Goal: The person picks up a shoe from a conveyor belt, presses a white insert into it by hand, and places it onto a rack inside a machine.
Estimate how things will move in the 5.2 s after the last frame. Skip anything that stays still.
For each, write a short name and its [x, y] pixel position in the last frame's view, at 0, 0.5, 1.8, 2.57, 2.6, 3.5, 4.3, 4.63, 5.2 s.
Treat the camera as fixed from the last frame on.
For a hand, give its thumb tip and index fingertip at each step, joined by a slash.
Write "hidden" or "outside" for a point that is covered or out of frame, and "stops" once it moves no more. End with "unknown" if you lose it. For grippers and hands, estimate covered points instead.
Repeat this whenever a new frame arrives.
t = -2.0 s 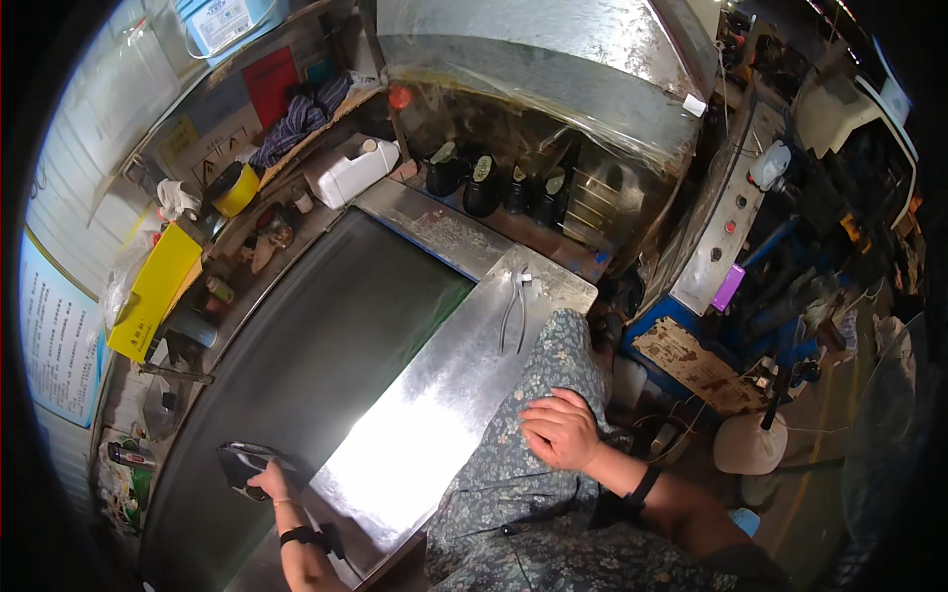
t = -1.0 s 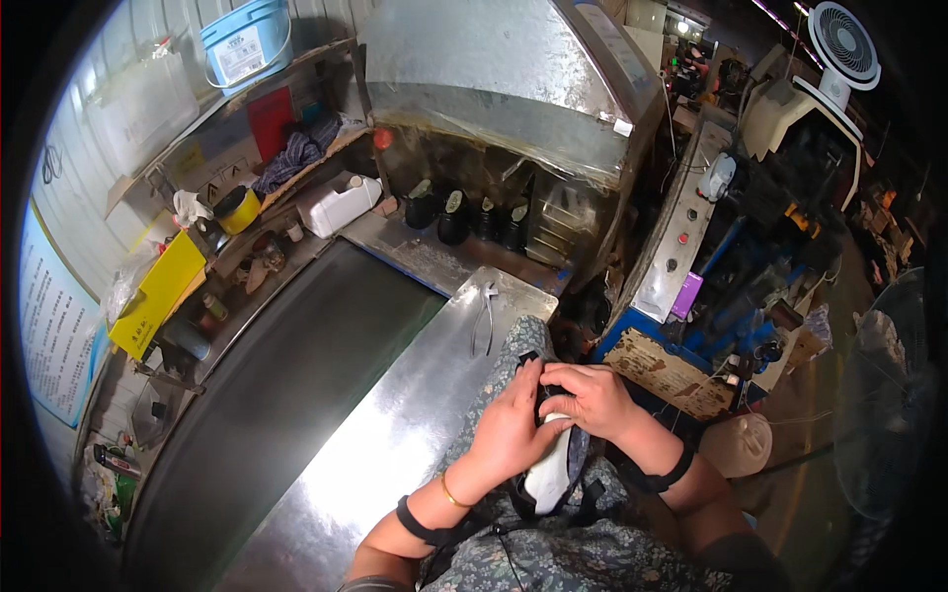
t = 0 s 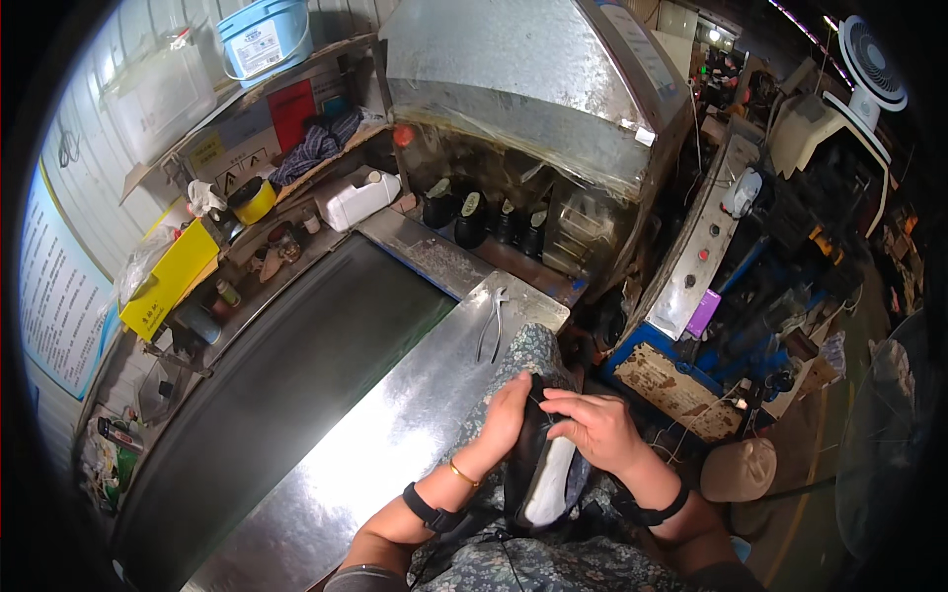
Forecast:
black leather shoe with white insole: [545, 462] [553, 449] [523, 469] [517, 459] [520, 462] [532, 466] [527, 473] [613, 486] [578, 437]
left hand: [529, 376]/[542, 389] [548, 387]/[536, 348] [482, 408]/[503, 398] [475, 426]/[493, 417] [473, 418]/[505, 414] [545, 398]/[551, 379] [554, 432]/[541, 379] [611, 516]/[621, 464] [475, 373]/[464, 354]
right hand: [545, 437]/[548, 408] [585, 442]/[573, 431] [544, 468]/[550, 437] [521, 479]/[550, 426] [525, 480]/[551, 426] [564, 400]/[545, 377] [521, 522]/[557, 465] [631, 464]/[603, 457] [654, 437]/[627, 431]

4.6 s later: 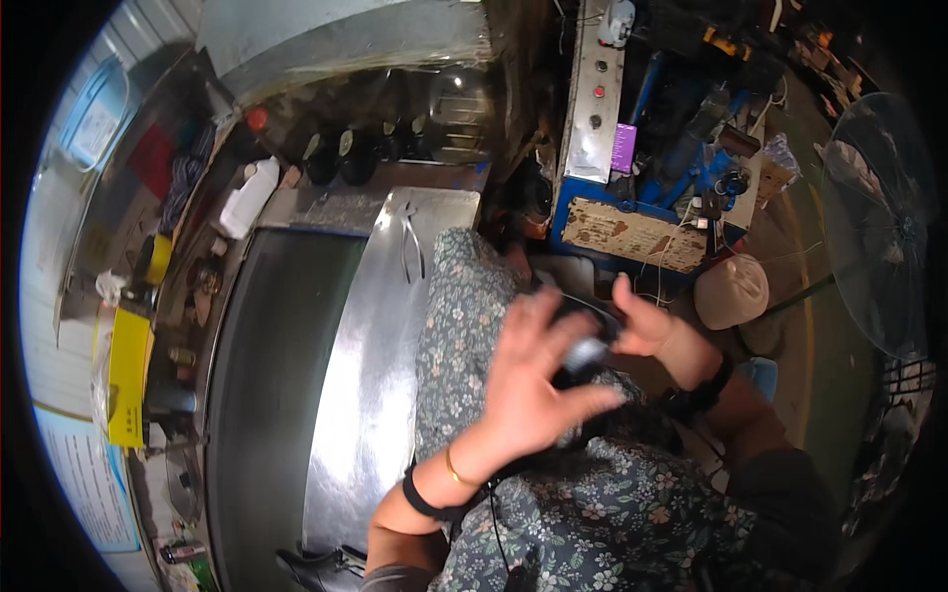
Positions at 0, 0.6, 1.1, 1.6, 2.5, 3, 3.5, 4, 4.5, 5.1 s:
black leather shoe with white insole: [584, 352] [526, 314] [429, 116] hidden hidden hidden hidden hidden hidden hidden
black leather shoe with white insole: [323, 568] [323, 568] [323, 568] [323, 568] [320, 467] [494, 393] [513, 368] [516, 355] [520, 340] [486, 353]
left hand: [599, 386]/[580, 324] [412, 298]/[394, 286] [424, 301]/[400, 287] [423, 287]/[401, 275] [361, 485]/[347, 442] [436, 279]/[466, 271] [493, 322]/[466, 281] [495, 313]/[464, 275] [488, 300]/[463, 264] [420, 326]/[432, 308]
right hand: [599, 320]/[567, 325] [615, 283]/[583, 288] [405, 257]/[397, 246] [483, 359]/[469, 356] [453, 332]/[442, 318] [488, 337]/[474, 303] [535, 359]/[525, 326] [535, 308]/[516, 324] [513, 310]/[522, 284] [498, 358]/[504, 296]

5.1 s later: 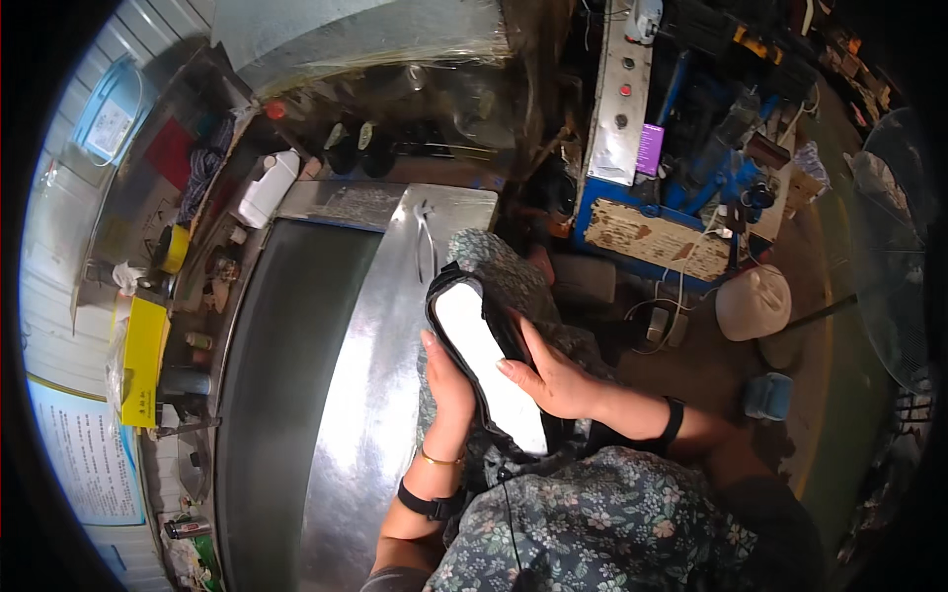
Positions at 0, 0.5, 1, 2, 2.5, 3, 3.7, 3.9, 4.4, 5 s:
black leather shoe with white insole: [489, 363] [487, 364] [493, 385] [511, 389] [606, 386] [437, 167] [413, 150] stops
left hand: [427, 328]/[441, 309] [480, 363]/[444, 333] [452, 276]/[484, 267] [478, 307]/[477, 281] [488, 293]/[486, 273] [419, 311]/[405, 294] [417, 308]/[404, 293] [414, 313]/[430, 325] [554, 367]/[543, 375] [460, 440]/[453, 446]
right hand: [502, 367]/[513, 303] [504, 355]/[506, 312] [541, 343]/[531, 311] [499, 340]/[474, 280] [676, 353]/[651, 347] [462, 157]/[473, 140] [565, 334]/[582, 348] [693, 362]/[704, 386] [630, 339]/[628, 363] [523, 355]/[525, 355]

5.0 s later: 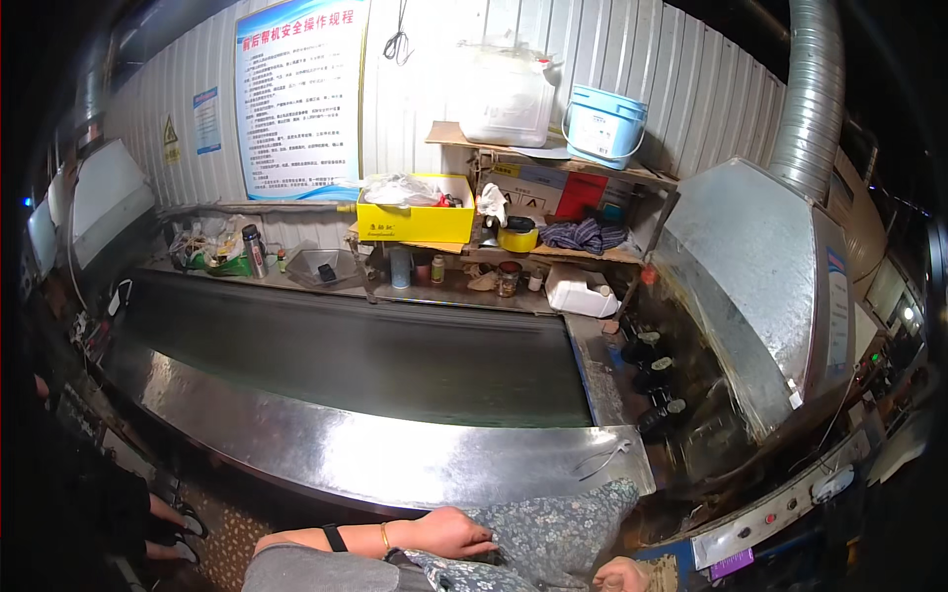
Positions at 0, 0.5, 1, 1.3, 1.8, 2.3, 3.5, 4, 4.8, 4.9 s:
black leather shoe with white insole: hidden hidden hidden hidden [303, 344] [303, 344] [561, 461] [593, 560] [588, 556] [588, 549]
left hand: [492, 550]/[477, 545] [547, 589]/[543, 584] [549, 578]/[580, 575] [544, 586]/[549, 586] [516, 540]/[520, 538] [360, 377]/[336, 352] [464, 501]/[500, 469] [567, 563]/[601, 508] [592, 541]/[603, 506] [590, 536]/[602, 501]
right hand: [610, 569]/[600, 570] [557, 576]/[544, 584] outside [571, 579]/[564, 581] [567, 557]/[558, 563] [555, 561]/[548, 570] outside [580, 542]/[603, 527] [588, 564]/[575, 552] [587, 558]/[584, 548]

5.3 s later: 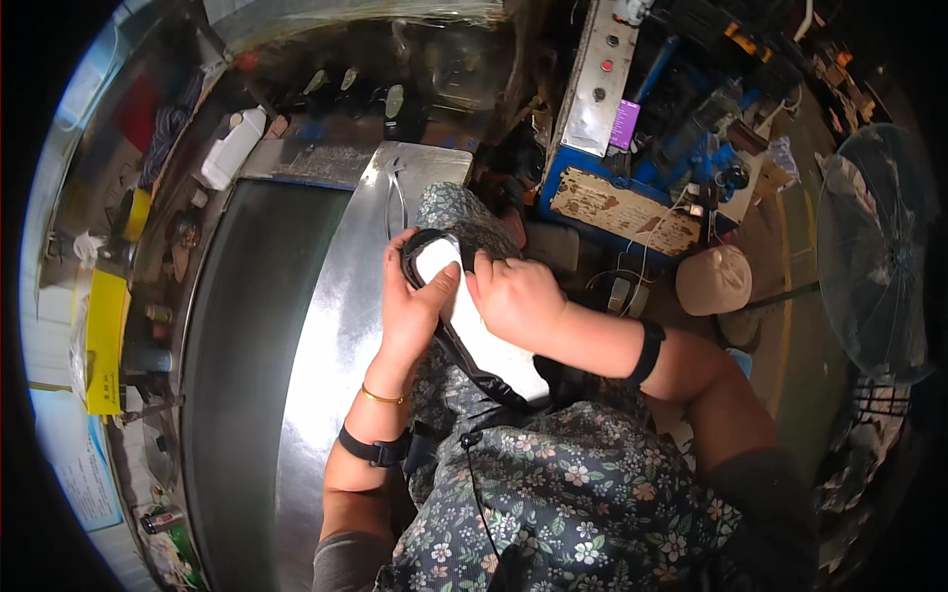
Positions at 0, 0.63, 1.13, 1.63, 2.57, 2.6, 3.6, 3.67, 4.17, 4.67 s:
black leather shoe with white insole: [474, 323] [457, 343] [461, 330] [469, 346] [474, 342] [473, 341] [538, 240] [525, 191] [447, 105] [447, 105]
left hand: [454, 270]/[422, 234] [383, 309]/[401, 263] [443, 319]/[412, 294] [429, 245]/[458, 236] [465, 267]/[464, 239] [465, 268]/[464, 239] [399, 259]/[382, 242] [398, 260]/[381, 243] [399, 265]/[381, 248] [397, 253]/[381, 237]
right hand: [474, 280]/[487, 255] [481, 360]/[491, 288] [466, 327]/[489, 267] [508, 331]/[503, 282] [481, 296]/[467, 236] [477, 300]/[472, 235] [635, 224]/[590, 221] [600, 185]/[572, 177] [404, 156]/[398, 151] unknown

